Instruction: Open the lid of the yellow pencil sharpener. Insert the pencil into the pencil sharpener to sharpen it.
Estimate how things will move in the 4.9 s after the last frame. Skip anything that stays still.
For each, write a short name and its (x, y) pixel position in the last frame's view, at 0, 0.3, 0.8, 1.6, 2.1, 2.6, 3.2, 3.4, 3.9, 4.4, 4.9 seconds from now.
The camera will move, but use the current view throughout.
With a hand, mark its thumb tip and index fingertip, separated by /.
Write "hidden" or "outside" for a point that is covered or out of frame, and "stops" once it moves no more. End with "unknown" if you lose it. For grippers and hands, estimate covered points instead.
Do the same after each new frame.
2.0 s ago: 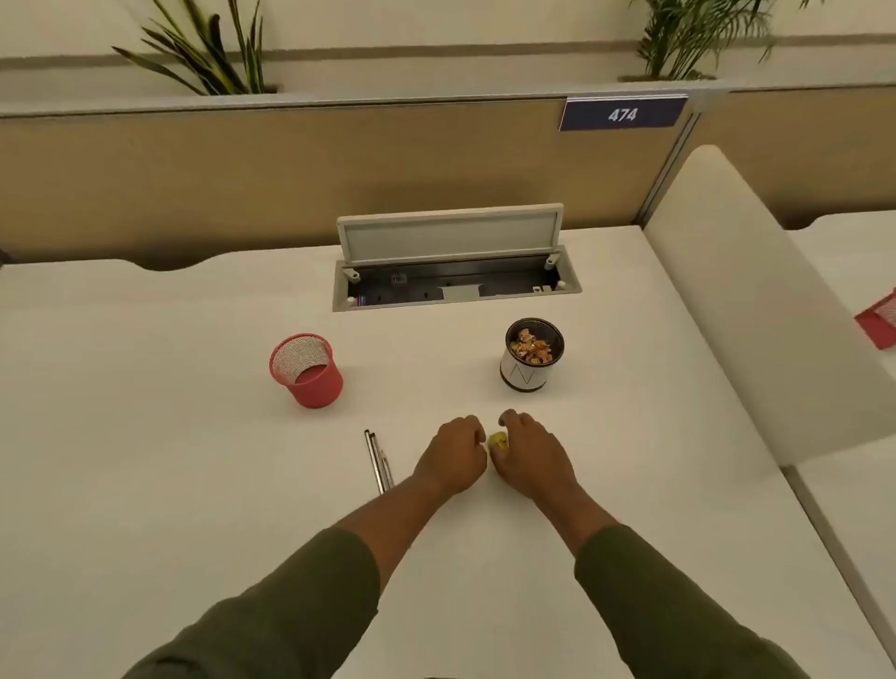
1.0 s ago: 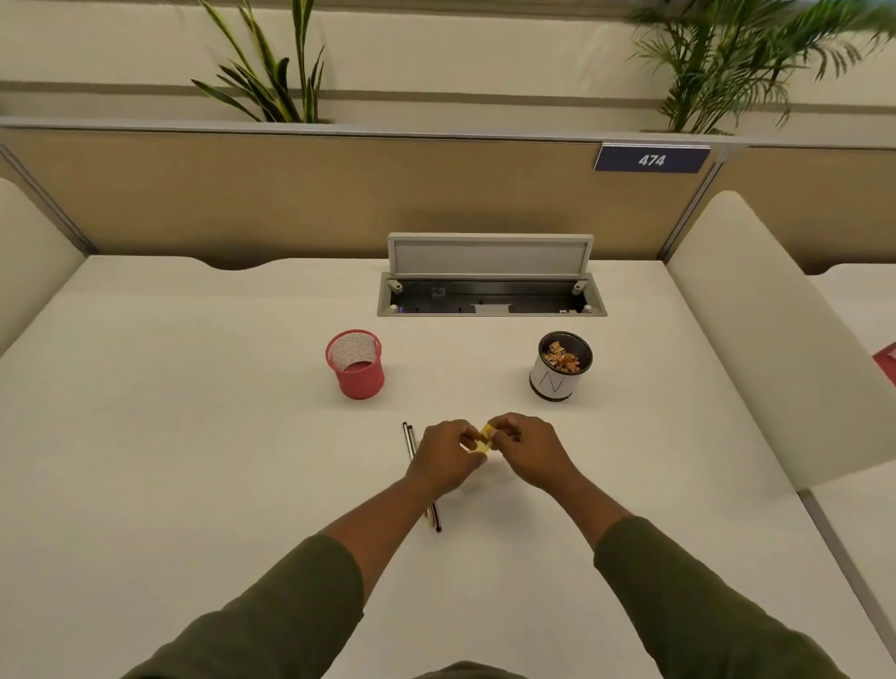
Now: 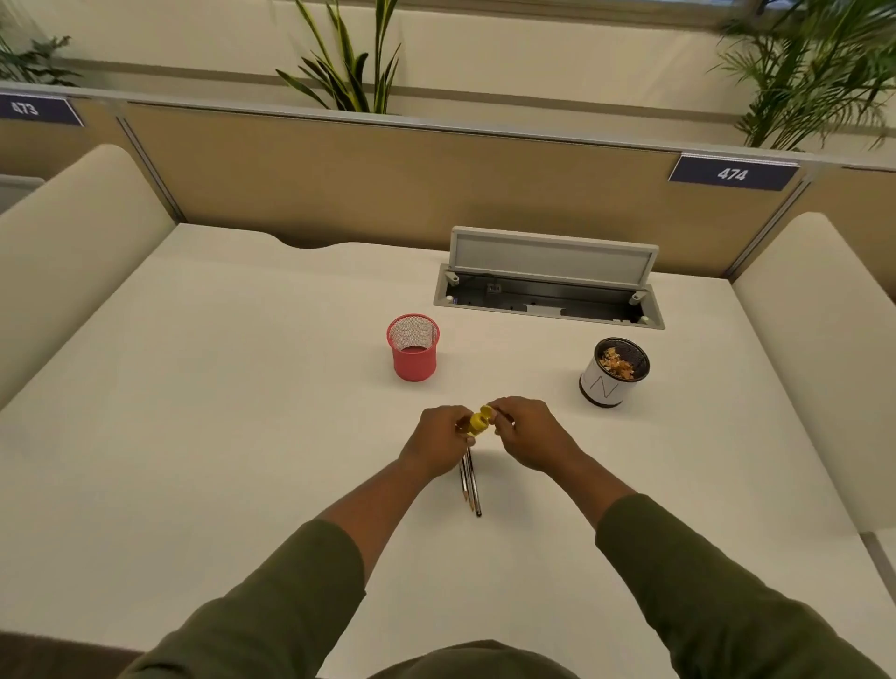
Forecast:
yellow pencil sharpener: (477, 423) (452, 424) (425, 426) (436, 422) (444, 427) (453, 414) (459, 420) (461, 422) (459, 416) (461, 411) (460, 419)
black and silver striped pencil: (473, 480) (473, 480) (473, 480) (486, 433) (490, 437) (499, 434) (503, 429) (504, 429) (501, 423) (499, 421) (505, 431)
left hand: (470, 439)/(475, 426) (442, 441)/(448, 430) (415, 442)/(420, 429) (430, 436)/(433, 421) (435, 435)/(444, 417) (438, 417)/(436, 399) (440, 425)/(442, 417) (436, 425)/(442, 422) (429, 418)/(440, 414) (426, 412)/(440, 408) (431, 422)/(441, 421)
right hand: (493, 413)/(485, 415) (482, 415)/(477, 421) (485, 448)/(482, 449) (482, 433)/(483, 433) (498, 441)/(486, 433) (504, 439)/(503, 437) (519, 441)/(528, 442) (517, 437)/(532, 444) (512, 422)/(514, 445) (510, 432)/(524, 444) (510, 439)/(514, 445)

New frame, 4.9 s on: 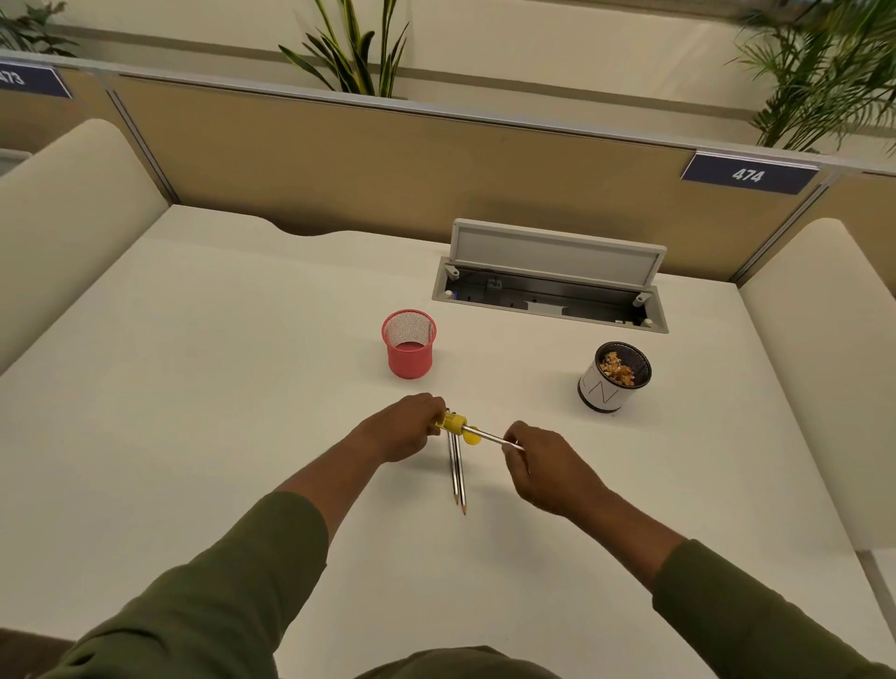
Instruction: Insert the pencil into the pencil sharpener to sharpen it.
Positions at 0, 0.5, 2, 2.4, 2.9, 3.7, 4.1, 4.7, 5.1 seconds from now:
left hand: (424, 424)/(434, 422) (422, 415)/(436, 412) (421, 425)/(439, 422) (428, 420)/(438, 415) (447, 435)/(451, 427) (436, 428)/(441, 423) (428, 428)/(444, 427) stops
right hand: (504, 446)/(508, 452) (510, 433)/(512, 459) (511, 460)/(521, 457) (512, 442)/(508, 459) (518, 458)/(525, 455) (508, 454)/(509, 462) (509, 459)/(522, 466) (503, 455)/(508, 460) (504, 451)/(516, 468)

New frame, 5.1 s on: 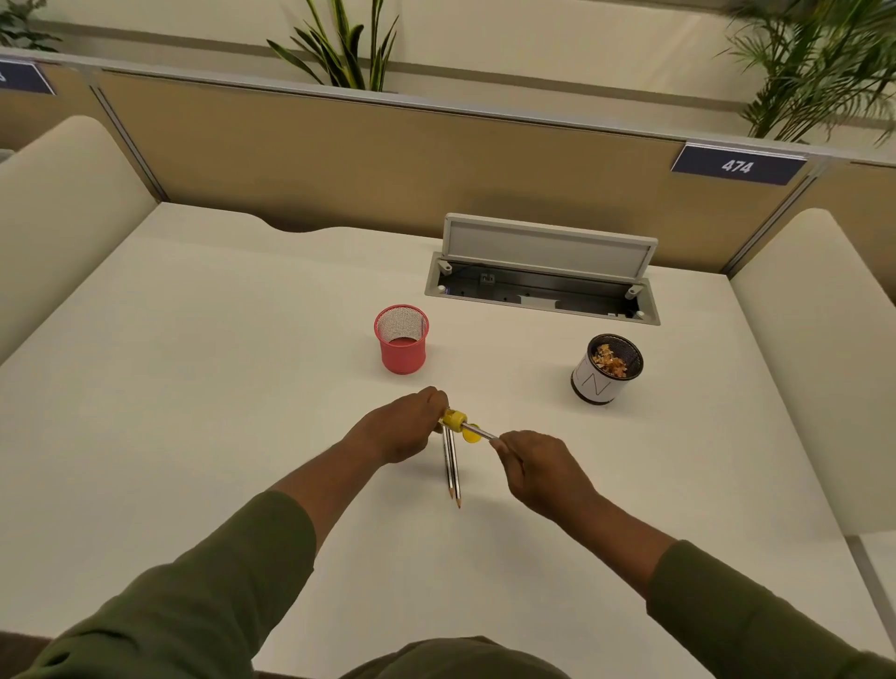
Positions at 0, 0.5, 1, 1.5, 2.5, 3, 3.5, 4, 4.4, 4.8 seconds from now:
left hand: (421, 417)/(437, 416) (426, 423)/(436, 421) (427, 415)/(439, 415) (440, 424)/(439, 420) (436, 423)/(440, 422) (429, 418)/(440, 417) (436, 427)/(440, 423) (428, 423)/(438, 419) (433, 423)/(439, 422) (423, 422)/(436, 420)
right hand: (497, 443)/(509, 460) (499, 449)/(503, 455) (502, 432)/(502, 459) (503, 449)/(513, 447) (504, 446)/(514, 445) (501, 438)/(497, 456) (502, 446)/(512, 445) (496, 432)/(490, 459) (500, 444)/(509, 445) (496, 440)/(496, 457)

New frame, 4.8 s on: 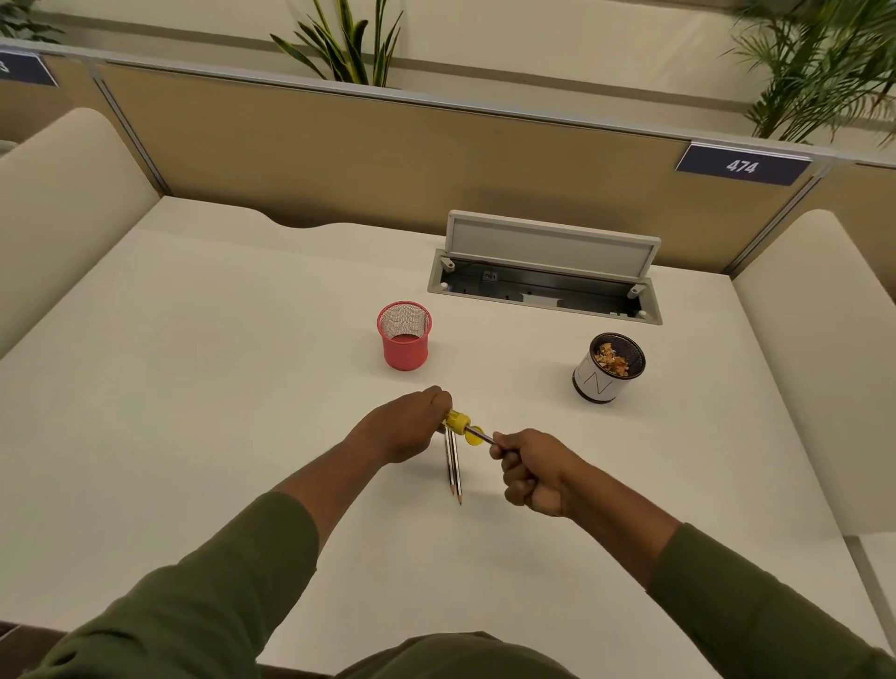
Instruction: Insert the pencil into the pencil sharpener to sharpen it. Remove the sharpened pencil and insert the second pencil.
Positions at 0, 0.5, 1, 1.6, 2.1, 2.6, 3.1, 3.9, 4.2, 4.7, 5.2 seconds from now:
yellow pencil sharpener: (458, 421) (460, 419) (459, 419) (456, 417) (444, 407) (449, 416) (454, 426) (450, 420) (451, 422) stops
black and silver striped pencil: (489, 440) (488, 431) (489, 438) (495, 437) (515, 437) (513, 445) (502, 452) (511, 443) (510, 442) (496, 441) (489, 435)
left hand: (425, 418)/(438, 416) (432, 419)/(441, 418) (430, 414)/(442, 414) (431, 416)/(440, 414) (430, 419)/(427, 419) (433, 426)/(432, 427) stops
right hand: (498, 437)/(498, 454) (502, 447)/(511, 450) (500, 439)/(500, 449) (506, 426)/(500, 462) (522, 454)/(515, 461) (515, 463)/(517, 465) (498, 454)/(494, 446) (514, 449)/(512, 447) (512, 449)/(508, 442) (499, 445)/(499, 433) (508, 447)/(511, 443)

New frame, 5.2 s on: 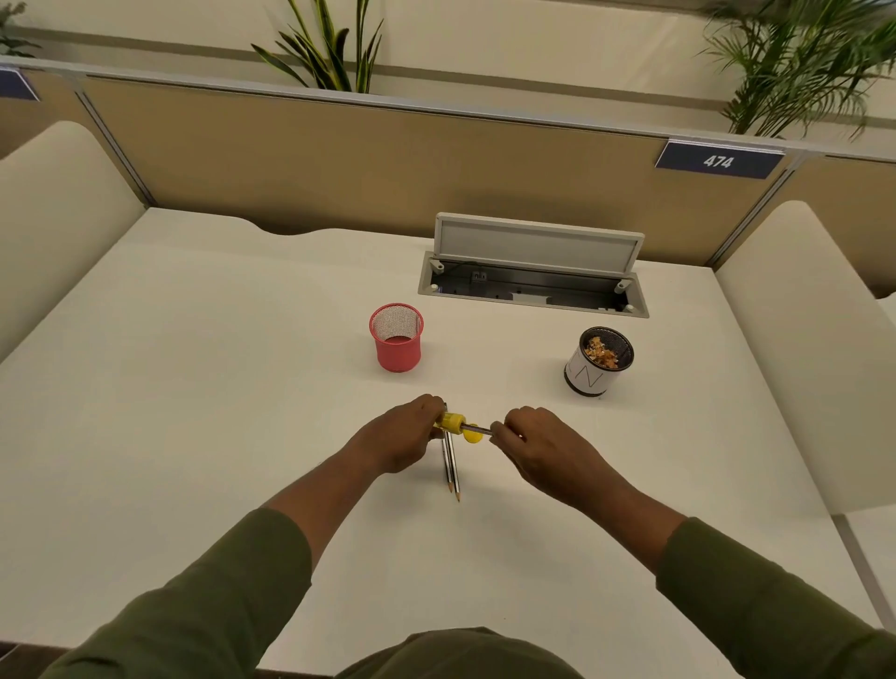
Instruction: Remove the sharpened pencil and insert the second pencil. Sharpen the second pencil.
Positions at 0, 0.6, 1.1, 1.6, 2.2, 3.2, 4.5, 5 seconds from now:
yellow pencil sharpener: (452, 423) (458, 419) (457, 415) (453, 419) (453, 420) (446, 403) (428, 419) (421, 416)
black and silver striped pencil: (484, 430) (488, 434) (487, 427) (488, 432) (486, 437) (510, 437) (518, 447) (509, 432)
left hand: (432, 427)/(439, 425) (428, 416)/(440, 415) (428, 415)/(438, 414) (429, 421)/(435, 419) (421, 416)/(434, 415) (427, 407)/(430, 404) (414, 429)/(408, 431) (410, 424)/(402, 426)
right hand: (503, 441)/(506, 437) (498, 427)/(494, 453) (496, 436)/(508, 449) (499, 443)/(511, 446) (498, 440)/(501, 449) (521, 438)/(528, 459) (516, 466)/(529, 470) (510, 441)/(516, 439)

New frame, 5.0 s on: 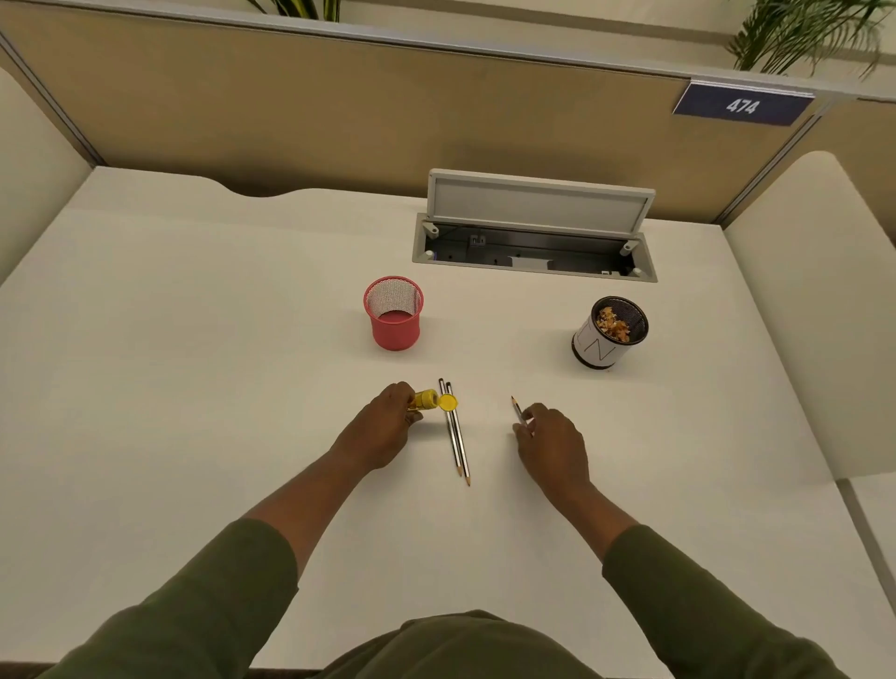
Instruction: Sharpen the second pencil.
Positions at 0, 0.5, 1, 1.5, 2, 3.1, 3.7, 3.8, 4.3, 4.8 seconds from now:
yellow pencil sharpener: (426, 400) (423, 394) (424, 399) (439, 410) (466, 410) (484, 402) (470, 395) (471, 393) (470, 402) (471, 401)
black and silver striped pencil: (519, 413) (529, 432) stops
black and silver striped pencil: (459, 435) (459, 435) (472, 417) (514, 436) (541, 410) (536, 423) (522, 410) (521, 409) (526, 425) (519, 423)
left hand: (414, 409)/(406, 412) (411, 405)/(403, 406) (413, 409)/(404, 410) (426, 421)/(416, 423) (454, 420)/(447, 421) (453, 403)/(466, 401) (449, 399)/(451, 399) stops
right hand: (520, 422)/(526, 419) (456, 421)/(462, 411) (480, 428)/(472, 418) (522, 440)/(517, 430) (558, 420)/(550, 414) (552, 432)/(563, 447) (550, 421)/(558, 414) (545, 421)/(555, 418) (545, 433)/(547, 447) (542, 421)/(553, 450)

